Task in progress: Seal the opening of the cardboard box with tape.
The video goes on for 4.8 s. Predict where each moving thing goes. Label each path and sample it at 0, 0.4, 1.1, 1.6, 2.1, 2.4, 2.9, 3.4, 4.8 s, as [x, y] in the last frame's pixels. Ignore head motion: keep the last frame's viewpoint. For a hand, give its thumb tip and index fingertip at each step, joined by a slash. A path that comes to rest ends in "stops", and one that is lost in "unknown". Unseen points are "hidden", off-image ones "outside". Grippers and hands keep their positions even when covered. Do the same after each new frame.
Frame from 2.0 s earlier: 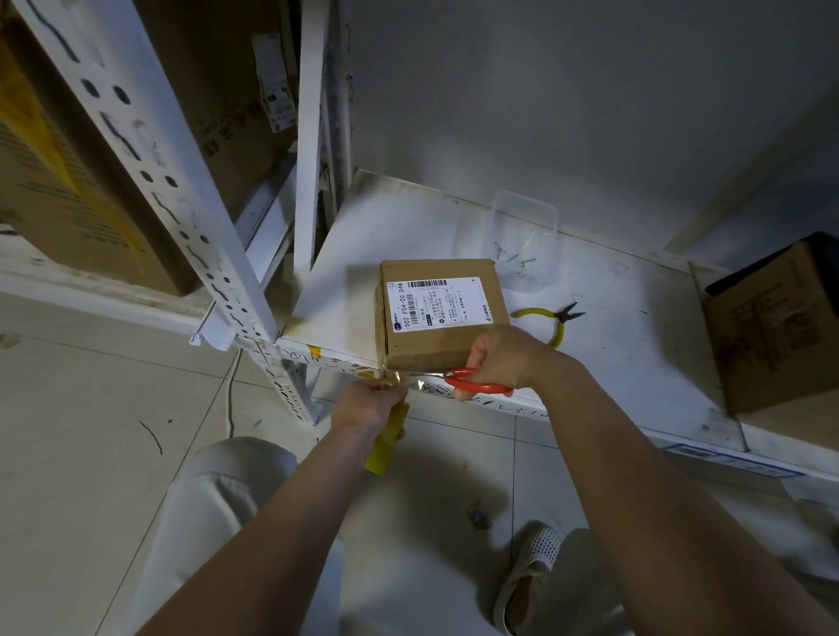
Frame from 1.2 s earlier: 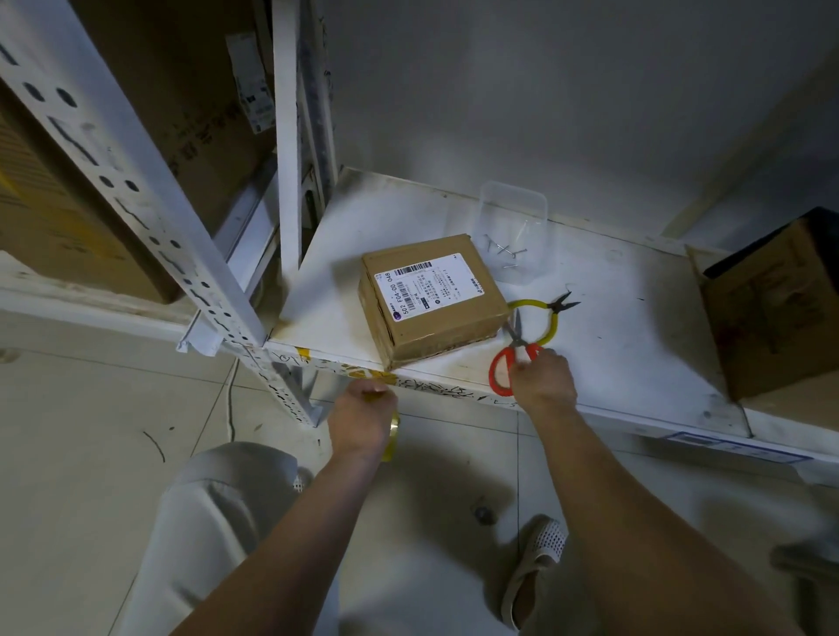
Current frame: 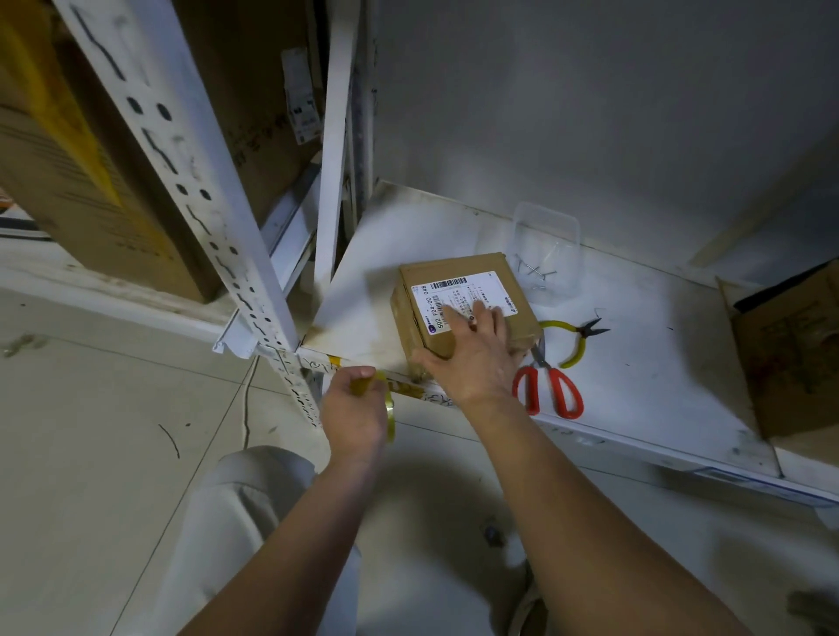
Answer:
small cardboard box with white label: [461, 312] [479, 327] [478, 321] stops
roll of yellowish tape: [381, 407] [408, 426] [410, 443] [412, 411] [422, 398] [421, 400] [426, 396] [421, 400] [415, 431]
left hand: [376, 373]/[373, 366] [407, 379]/[411, 388] [428, 392]/[429, 387] [427, 373]/[400, 373] [433, 348]/[408, 327] [431, 347]/[413, 328] [436, 351]/[415, 337] [426, 376]/[424, 377] [436, 381]/[413, 398]
right hand: [413, 349]/[445, 299] [501, 376]/[477, 338] [421, 377]/[423, 379] [440, 333]/[444, 342] [438, 314]/[450, 325] [439, 313]/[453, 321] [439, 317]/[456, 292] [428, 325]/[454, 301] [412, 363]/[454, 304]

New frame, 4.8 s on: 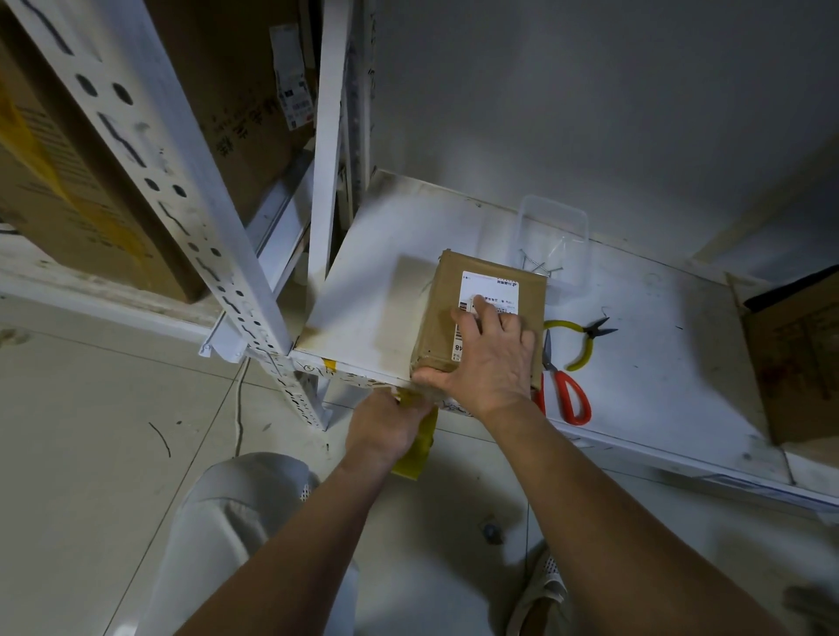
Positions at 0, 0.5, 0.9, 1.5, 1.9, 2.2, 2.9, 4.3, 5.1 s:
small cardboard box with white label: [482, 323] [481, 324] [474, 328] [474, 328] [474, 328] [474, 328] [474, 328] [471, 327] [462, 329]
roll of yellowish tape: [416, 441] [429, 436] [429, 436] [426, 442] [417, 444] [411, 446] [400, 462] [454, 456] [396, 426]
red-handled scissors: [557, 382] [557, 382] [554, 379] [529, 441] [491, 421] [475, 416] [559, 445] [562, 385] [562, 385]
left hand: [439, 388]/[413, 404] [448, 399]/[423, 372] [440, 410]/[422, 384] [427, 387]/[424, 385] [419, 389]/[417, 388] [416, 391]/[411, 392] [405, 408]/[401, 405] [450, 429]/[452, 433] [405, 372]/[410, 384]
right hand: [412, 369]/[457, 305] [499, 327]/[523, 304] [528, 391]/[566, 396] [509, 439]/[517, 442] [470, 415]/[489, 422] [460, 419]/[464, 395] [541, 463]/[565, 440] [438, 360]/[480, 315] [502, 384]/[475, 356]

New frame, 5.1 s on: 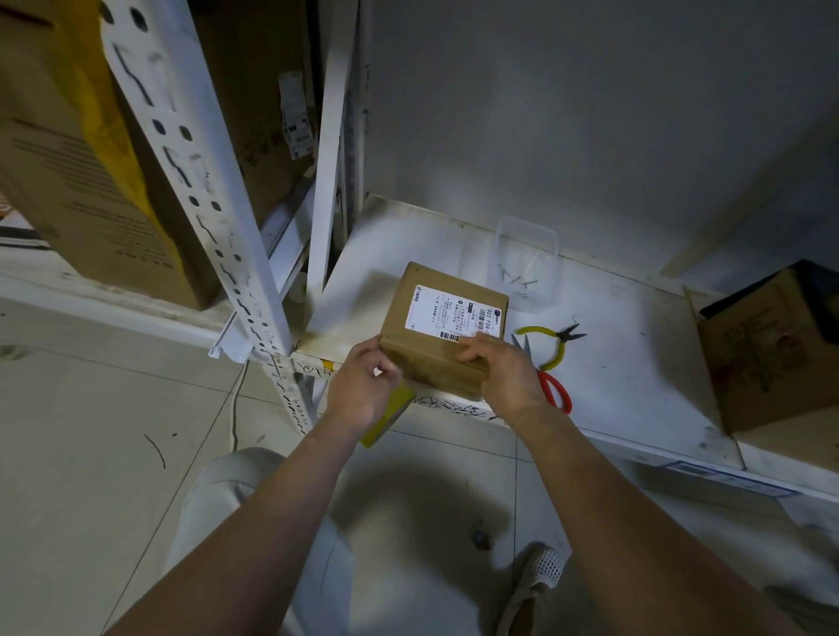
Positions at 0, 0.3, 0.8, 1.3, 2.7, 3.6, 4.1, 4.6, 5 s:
left hand: [396, 366]/[400, 376] [404, 377]/[409, 387] [409, 394]/[386, 380] [405, 364]/[405, 388] [402, 379]/[404, 386] [407, 390]/[404, 393] [398, 374]/[392, 388] [403, 392]/[381, 368] [399, 385]/[387, 377]
right hand: [481, 377]/[458, 353] [419, 375]/[414, 371] [407, 367]/[412, 373] [426, 326]/[422, 331] [392, 321]/[421, 300] [382, 363]/[422, 299] [387, 365]/[422, 299] [522, 397]/[557, 389] [518, 373]/[540, 395]

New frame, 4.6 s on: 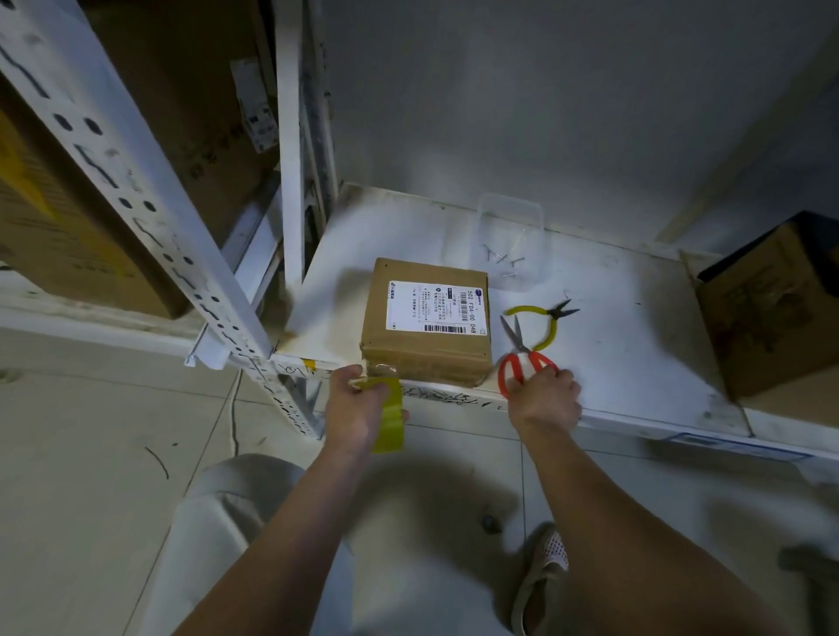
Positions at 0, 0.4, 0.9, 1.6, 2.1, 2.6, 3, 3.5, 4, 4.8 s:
small cardboard box with white label: [429, 320] [429, 320] [422, 322] [424, 322] [413, 311] stops
roll of yellowish tape: [385, 414] [384, 420] [379, 422] [371, 453] [380, 461] [371, 462] [368, 454] [347, 450] [401, 459] [508, 346]
red-handled scissors: [523, 358] [519, 356] [405, 326] [386, 326] [469, 403] [429, 394] [425, 392] [419, 379] [495, 389] [577, 370]
left hand: [385, 387]/[362, 363] [381, 380]/[368, 372] [380, 383]/[364, 378] [379, 422]/[380, 407] [392, 404]/[388, 399] [390, 408]/[385, 404] [385, 399]/[374, 384] [370, 405]/[356, 375] [403, 401]/[396, 406] [511, 380]/[530, 343]
right hand: [513, 380]/[550, 369] [507, 356]/[532, 377] [397, 347]/[411, 326] [379, 349]/[395, 319] [454, 414]/[481, 419] [412, 403]/[429, 393] [420, 400]/[431, 388] [405, 397]/[424, 380] [480, 408]/[516, 393] [582, 377]/[600, 377]

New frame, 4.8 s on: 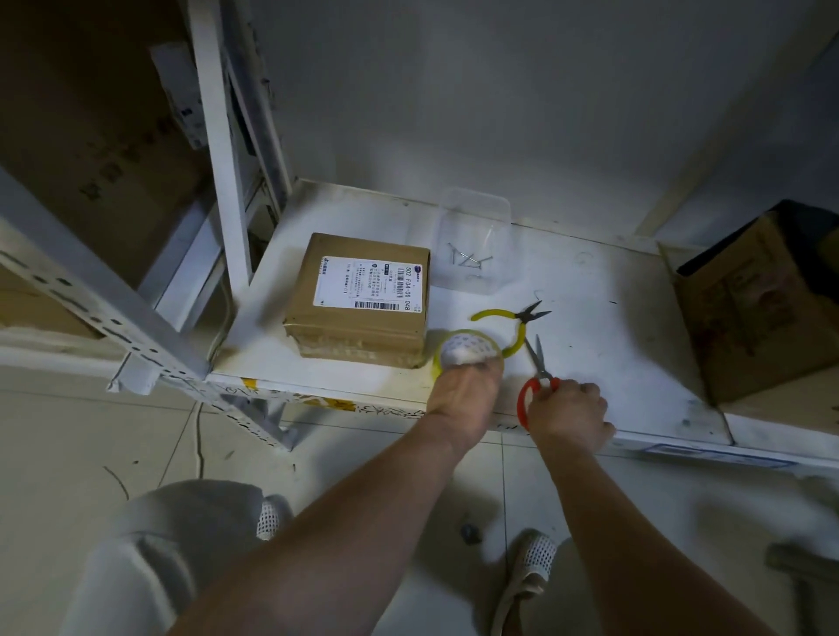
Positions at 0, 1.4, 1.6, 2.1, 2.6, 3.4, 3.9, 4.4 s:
small cardboard box with white label: [361, 298] [328, 347] [320, 351] [325, 338] [319, 327] [376, 227] stops
roll of yellowish tape: [467, 357] [465, 371] [465, 371] [465, 371] [465, 371] [465, 371] [473, 369] [564, 285]
red-handled scissors: [540, 383] [531, 398] [531, 398] [531, 398] [531, 398] [530, 386] [541, 385] [597, 325]
left hand: [470, 395]/[492, 353] [306, 396]/[277, 340] [291, 385]/[282, 340] [291, 369]/[229, 344] [289, 347]/[281, 362] [396, 235]/[387, 254] [447, 364]/[439, 352] [541, 285]/[535, 270]
right hand: [550, 387]/[570, 386] [382, 320]/[368, 287] [401, 311]/[385, 282] [411, 320]/[421, 300] [418, 306]/[411, 295] [557, 339]/[553, 322] [534, 390]/[566, 383] [585, 324]/[607, 334]

